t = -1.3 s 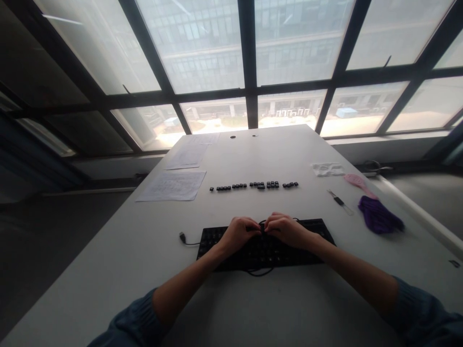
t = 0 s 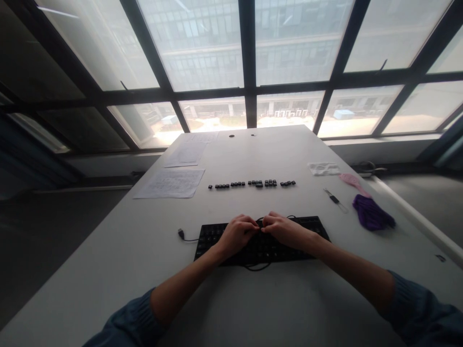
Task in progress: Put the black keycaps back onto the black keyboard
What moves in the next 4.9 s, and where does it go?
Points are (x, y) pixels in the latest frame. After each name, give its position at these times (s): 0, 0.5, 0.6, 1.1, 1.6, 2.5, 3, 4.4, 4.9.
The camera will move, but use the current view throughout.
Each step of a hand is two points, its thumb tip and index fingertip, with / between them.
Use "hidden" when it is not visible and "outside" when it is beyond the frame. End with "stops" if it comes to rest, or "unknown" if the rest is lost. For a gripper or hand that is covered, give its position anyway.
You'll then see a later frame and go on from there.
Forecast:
wide black keycap: (259, 186) (259, 186) (259, 186) (259, 186) (259, 186) (257, 187) (275, 224) hidden hidden
left hand: (258, 230)/(261, 232) (258, 231)/(260, 231) (258, 231)/(260, 232) (258, 232)/(262, 235) (259, 233)/(259, 238) (224, 209)/(227, 211) (226, 222)/(228, 225) (268, 186)/(271, 188) (268, 190)/(271, 188)
right hand: (270, 230)/(263, 237) (270, 226)/(267, 226) (269, 227)/(265, 228) (268, 227)/(264, 233) (268, 232)/(270, 238) (260, 188)/(259, 191) (280, 228)/(276, 231) (274, 185)/(270, 187) (277, 193)/(275, 194)

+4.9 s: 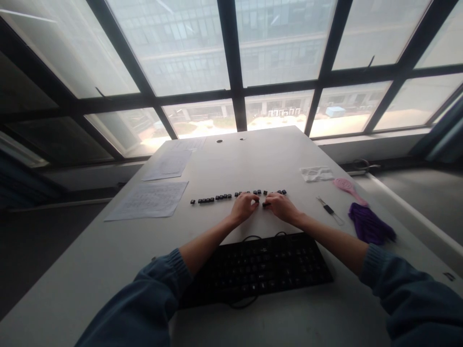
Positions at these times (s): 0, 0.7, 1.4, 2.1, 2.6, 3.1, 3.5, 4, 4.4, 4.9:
black keycap: (256, 202) (249, 220) (259, 243) (275, 245) (277, 245) (277, 248) hidden hidden hidden hidden
black keycap: (265, 204) (259, 216) (267, 234) (280, 242) (280, 242) (281, 247) hidden hidden hidden hidden
black keycap: hidden hidden (268, 209) (268, 209) (268, 209) (268, 209) (268, 207) (284, 242) stops
left hand: (257, 204)/(261, 201) (251, 224)/(253, 218) (260, 245)/(261, 239) (276, 250)/(279, 249) (279, 249)/(282, 250) (278, 254)/(280, 256) (272, 254)/(278, 245) (239, 261)/(245, 256) stops
right hand: (267, 206)/(265, 207) (262, 217)/(260, 217) (267, 234)/(267, 233) (284, 248)/(282, 251) (283, 249)/(282, 254) (284, 254)/(286, 262) (269, 208)/(267, 207) (289, 242)/(285, 242) (289, 246)/(287, 249) (289, 247)/(288, 252)

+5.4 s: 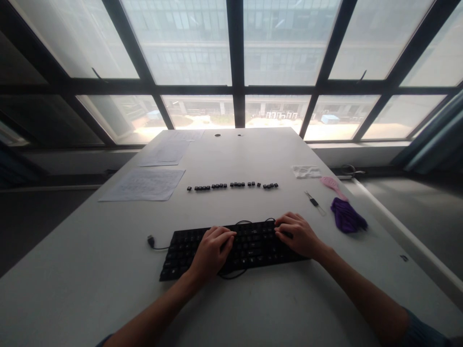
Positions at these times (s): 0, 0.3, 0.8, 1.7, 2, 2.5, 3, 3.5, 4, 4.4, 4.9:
black keycap: (265, 186) (265, 186) (265, 186) (265, 186) (265, 186) (269, 186) (287, 226) (289, 226) stops
black keycap: (276, 185) (276, 185) (276, 185) (276, 185) (273, 185) (276, 185) (295, 223) stops
left hand: (233, 238)/(238, 236) (233, 237)/(237, 236) (233, 237)/(238, 236) (251, 208)/(252, 203) (267, 186)/(268, 182) (271, 187)/(272, 186) (288, 229)/(290, 228) (290, 230)/(292, 230) (290, 229)/(293, 231) (292, 228)/(289, 238) (291, 233)/(290, 236)
right hand: (278, 233)/(278, 236) (279, 230)/(275, 230) (274, 230)/(273, 232) (280, 198)/(276, 196) (273, 186)/(268, 185) (277, 186)/(273, 187) (296, 227)/(294, 229) (295, 227)/(293, 231) (296, 228)/(293, 232) stops

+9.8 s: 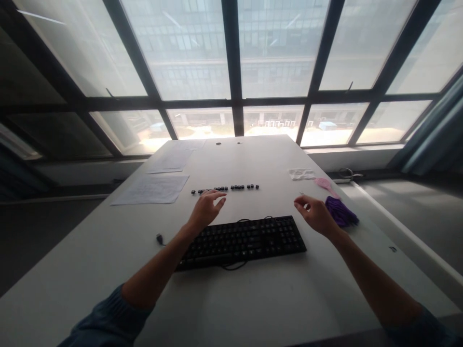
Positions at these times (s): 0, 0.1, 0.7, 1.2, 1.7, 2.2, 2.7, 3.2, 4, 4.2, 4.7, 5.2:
black keycap: (193, 193) (193, 193) (192, 194) (190, 197) (179, 234) stops
black keycap: (200, 192) (200, 192) (198, 194) (193, 197) (191, 231) (193, 233) stops
left hand: (224, 198)/(226, 195) (202, 195)/(205, 192) (191, 194)/(194, 189) (189, 198)/(191, 197) (179, 234)/(180, 234) (179, 235)/(180, 239) (179, 234)/(182, 233) (179, 234)/(182, 236) (173, 237)/(185, 240) (176, 223)/(186, 221) (203, 194)/(205, 190) (198, 195)/(200, 193)
right hand: (295, 204)/(294, 205) (281, 201)/(280, 202) (200, 193)/(198, 192) (193, 198)/(193, 199) (194, 231)/(190, 234) (193, 232)/(189, 238) (193, 232)/(191, 237) (193, 232)/(191, 237) (190, 237)/(192, 241) (197, 222)/(195, 223) (206, 192)/(206, 195) (205, 195)/(204, 196)

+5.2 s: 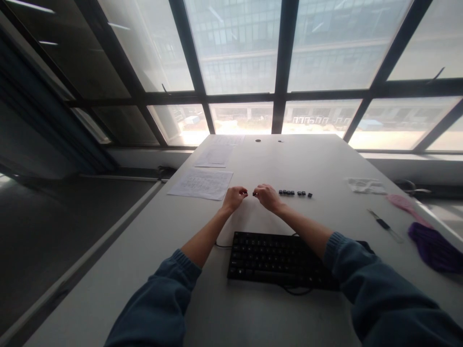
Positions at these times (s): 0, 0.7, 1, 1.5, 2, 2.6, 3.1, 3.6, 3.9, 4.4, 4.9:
black keycap: (245, 195) (255, 233) (255, 233) (256, 235) hidden hidden hidden hidden hidden hidden hidden
black keycap: (255, 194) (260, 235) (258, 233) (260, 235) (267, 230) (264, 235) (265, 236) (266, 239) hidden hidden hidden
left hand: (247, 194)/(249, 192) (254, 234)/(257, 233) (256, 234)/(259, 234) (256, 237)/(256, 239) (247, 225)/(251, 223) (247, 227)/(251, 229) (249, 228)/(251, 233) (250, 228)/(252, 232) (248, 228)/(250, 231) (249, 222)/(251, 218) (263, 193)/(265, 187)
right hand: (256, 195)/(254, 196) (263, 236)/(257, 238) (262, 236)/(257, 237) (264, 236)/(263, 244) (268, 229)/(264, 230) (265, 234)/(264, 236) (265, 235)/(266, 239) (264, 238)/(268, 242) (265, 238)/(267, 242) (273, 230)/(270, 225) (275, 190)/(272, 189)

